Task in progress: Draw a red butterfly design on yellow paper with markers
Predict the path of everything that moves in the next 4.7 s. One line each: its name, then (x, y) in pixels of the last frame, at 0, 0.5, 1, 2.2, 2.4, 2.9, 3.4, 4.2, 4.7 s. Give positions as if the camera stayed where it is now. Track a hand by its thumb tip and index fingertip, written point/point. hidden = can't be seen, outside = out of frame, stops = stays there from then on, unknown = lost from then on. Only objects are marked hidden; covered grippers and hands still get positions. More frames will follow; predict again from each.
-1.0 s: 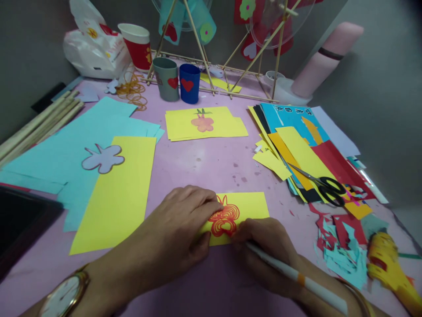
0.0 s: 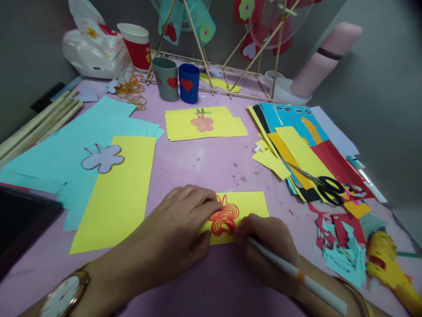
white marker with red tip and orange band: (291, 270) (297, 270) (298, 272) (291, 272) (293, 271) (294, 270) (297, 272) (298, 272) (294, 253)
right hand: (245, 235)/(240, 246) (248, 235)/(244, 245) (247, 242)/(244, 251) (241, 241)/(237, 249) (244, 243)/(239, 250) (244, 235)/(242, 247) (246, 240)/(243, 251) (245, 240)/(242, 249) (246, 231)/(249, 240)

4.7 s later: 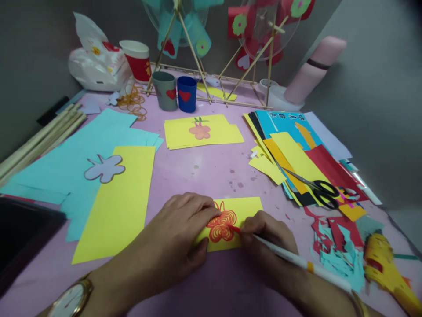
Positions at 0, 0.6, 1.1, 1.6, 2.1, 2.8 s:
yellow paper with red butterfly drawing: (221, 225) (212, 227) (212, 228) (222, 231) (244, 203) (216, 228)
white marker with red tip and orange band: (290, 257) (290, 228) (275, 224) (303, 231) (350, 232) (303, 236)
left hand: (201, 236)/(223, 217) (179, 197)/(190, 186) (189, 231)/(188, 200) (185, 200)/(180, 200) (181, 206)/(173, 172) (175, 199)/(176, 183)
right hand: (244, 237)/(247, 245) (257, 207)/(259, 213) (261, 208)/(252, 207) (281, 215)/(286, 210) (324, 209)/(317, 204) (287, 210)/(276, 209)

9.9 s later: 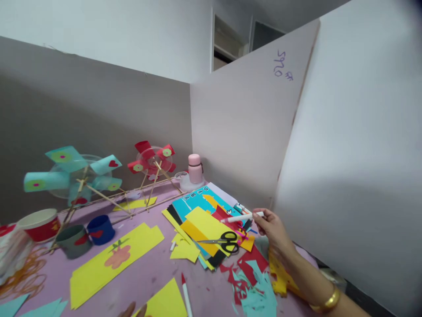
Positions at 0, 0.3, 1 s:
white marker with pink tip: (243, 217) (238, 231) (284, 271)
right hand: (252, 212)/(252, 214) (248, 216)/(245, 222) (289, 254)/(292, 261)

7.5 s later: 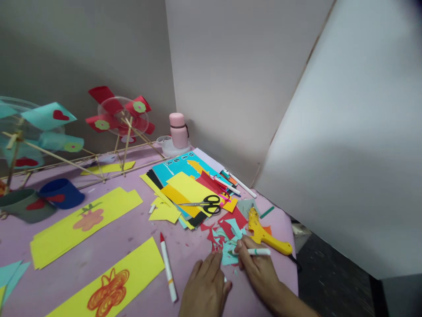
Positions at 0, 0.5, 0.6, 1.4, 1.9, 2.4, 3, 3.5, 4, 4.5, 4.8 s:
yellow paper with red butterfly drawing: (111, 289) (111, 289) (106, 308) (133, 304) (131, 304) (129, 308) (136, 306) (136, 307) (135, 308) (139, 307) (139, 307)
white marker with pink tip: (224, 278) outside outside outside outside outside outside outside outside outside outside
white marker with green tip and green band: (254, 252) (206, 243) (167, 254) (144, 252) (144, 268) (141, 278) (141, 278) (135, 282) stops
left hand: (224, 276)/(222, 278) outside outside outside outside outside outside outside outside outside outside
right hand: (238, 241)/(238, 260) (181, 243)/(186, 248) (136, 262)/(139, 265) (125, 260)/(128, 267) (119, 288)/(123, 289) (121, 291)/(117, 299) (123, 291)/(115, 300) (114, 298)/(111, 303) (116, 299)/(112, 304) (117, 297)/(112, 304) (114, 299)/(111, 302)

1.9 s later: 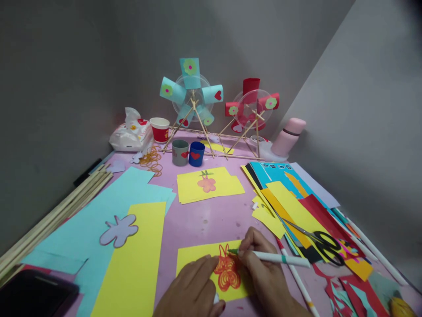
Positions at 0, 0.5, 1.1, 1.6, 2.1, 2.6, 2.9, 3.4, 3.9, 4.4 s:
white marker with green tip and green band: (269, 257) (263, 264) (262, 264) (261, 265) (261, 265) (261, 266) (262, 267) (270, 265) (267, 264) (266, 265)
left hand: (224, 301)/(219, 274) (225, 304)/(220, 272) (216, 300)/(214, 279) (219, 300)/(216, 276) (218, 296)/(214, 278) (212, 300)/(214, 278) (214, 303)/(212, 282) (212, 302)/(215, 274) (216, 298)/(216, 275) (215, 298)/(214, 277)
right hand: (240, 255)/(245, 261) (239, 259)/(237, 264) (238, 260)/(236, 264) (236, 262)/(237, 266) (236, 263)/(238, 267) (237, 262)/(238, 267) (235, 262)/(237, 265) (244, 259)/(244, 265) (244, 258)/(241, 265) (242, 259)/(240, 266)

